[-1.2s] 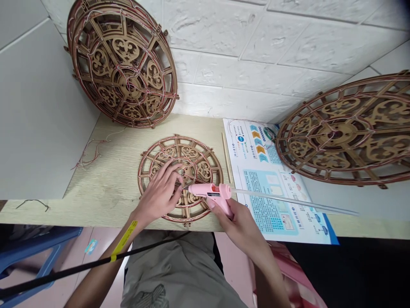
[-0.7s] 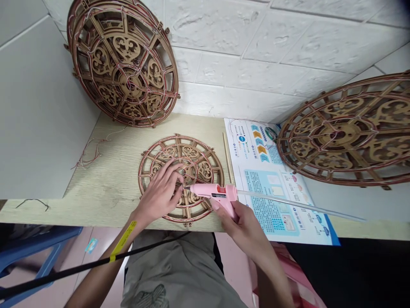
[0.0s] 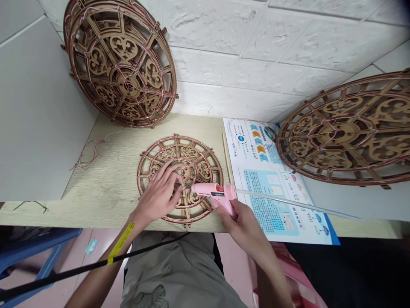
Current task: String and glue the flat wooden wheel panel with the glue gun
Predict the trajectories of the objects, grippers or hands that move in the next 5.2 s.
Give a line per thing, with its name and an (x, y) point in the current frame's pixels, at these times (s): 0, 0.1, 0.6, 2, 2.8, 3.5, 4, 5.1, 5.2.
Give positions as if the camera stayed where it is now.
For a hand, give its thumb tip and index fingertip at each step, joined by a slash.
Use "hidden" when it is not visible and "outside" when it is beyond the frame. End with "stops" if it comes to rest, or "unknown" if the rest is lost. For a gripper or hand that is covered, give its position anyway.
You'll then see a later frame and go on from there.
pink hot glue gun: (217, 192) (219, 191) (219, 194) (218, 188) (217, 187) (215, 181) (214, 182) (215, 185) (218, 185)
right hand: (211, 199)/(221, 216) (211, 199)/(225, 217) (214, 203)/(226, 220) (215, 195)/(232, 209) (215, 194)/(222, 206) (211, 187)/(234, 201) (209, 188)/(235, 204) (212, 192)/(234, 208) (215, 192)/(237, 209)

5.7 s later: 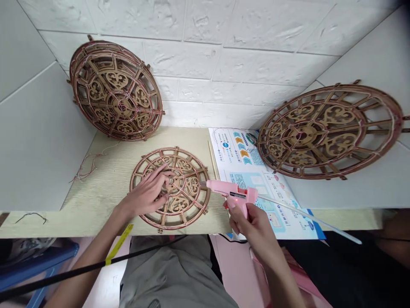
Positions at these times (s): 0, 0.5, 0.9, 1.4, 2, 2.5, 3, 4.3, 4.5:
pink hot glue gun: (233, 192) (216, 197) (205, 194) (204, 191) (202, 187) (200, 187) (199, 188) (207, 192) (219, 192)
left hand: (164, 193)/(165, 191) (170, 189)/(171, 190) (173, 194)/(172, 191) (173, 194)/(172, 191) (174, 193)/(172, 192) (173, 193)/(173, 192) (174, 194)/(172, 191) (173, 195)/(172, 190) (169, 197)/(171, 190)
right hand: (227, 199)/(236, 221) (211, 205)/(214, 215) (203, 200)/(210, 212) (202, 198)/(211, 210) (199, 194)/(218, 207) (197, 193)/(220, 206) (197, 194)/(219, 207) (204, 199)/(228, 214) (214, 199)/(237, 217)

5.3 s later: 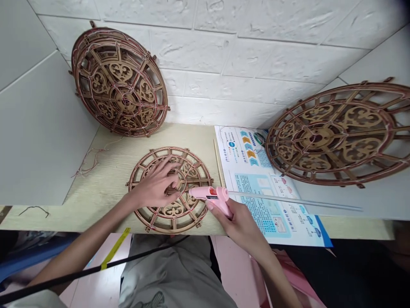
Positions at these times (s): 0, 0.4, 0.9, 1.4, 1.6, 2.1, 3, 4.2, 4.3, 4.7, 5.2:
pink hot glue gun: (211, 195) (208, 193) (209, 193) (209, 193) (209, 192) (209, 192) (207, 191) (203, 187) stops
left hand: (176, 194)/(172, 190) (178, 196)/(171, 189) (177, 197)/(174, 198) (179, 195)/(173, 196) stops
right hand: (208, 202)/(225, 217) (204, 200)/(216, 213) (205, 200)/(219, 215) (206, 200)/(222, 215) (206, 201)/(224, 215) (205, 200)/(225, 214) (203, 198)/(226, 212) (198, 195)/(226, 207) (198, 194)/(226, 206) (198, 194)/(226, 206) (198, 195)/(223, 209)

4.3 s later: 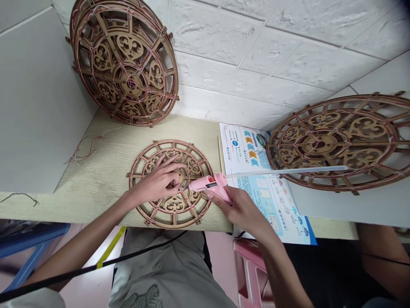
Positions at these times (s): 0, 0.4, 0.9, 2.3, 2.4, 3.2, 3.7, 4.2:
left hand: (176, 186)/(172, 188) (177, 185)/(172, 188) (176, 185)/(173, 188) (186, 187)/(177, 186) (184, 185)/(177, 186) (180, 183)/(176, 186) stops

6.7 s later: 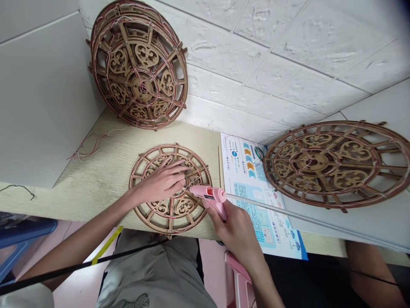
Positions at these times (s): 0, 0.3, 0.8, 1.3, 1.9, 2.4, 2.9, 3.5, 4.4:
pink hot glue gun: (210, 194) (234, 205) (275, 219) (263, 203) (282, 215) stops
round carved wooden wheel panel: (171, 187) (172, 186) (177, 190) (174, 187) (172, 186) (178, 187) (176, 183) (181, 182) (182, 181)
left hand: (184, 183)/(185, 185) (180, 170)/(181, 176) (144, 151)/(149, 156) (137, 178)/(133, 169) (142, 182)/(135, 161) (154, 154)/(144, 137) (150, 206)/(140, 182) (183, 207)/(180, 184) (190, 189)/(192, 187)
right hand: (206, 202)/(226, 221) (223, 210)/(234, 233) (258, 231)/(253, 216) (267, 215)/(264, 200) (216, 224)/(209, 206) (192, 258)/(185, 241) (209, 213)/(202, 199) (194, 195)/(189, 182) (198, 200)/(192, 191)

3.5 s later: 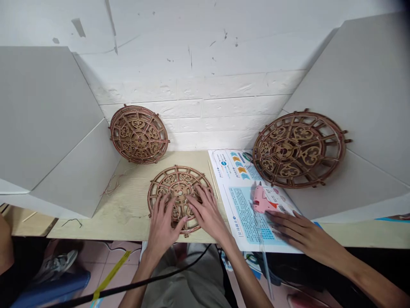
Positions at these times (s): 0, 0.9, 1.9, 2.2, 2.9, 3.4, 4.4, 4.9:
left hand: (183, 215)/(176, 197) (188, 201)/(190, 199) (188, 199)/(188, 200) (189, 198)/(189, 199) (187, 199)/(188, 199) (188, 199)/(193, 195) stops
right hand: (192, 204)/(185, 195) (194, 208)/(189, 201) (200, 206)/(189, 198) (201, 206)/(189, 195) (199, 204)/(191, 194) (196, 205)/(190, 200) stops

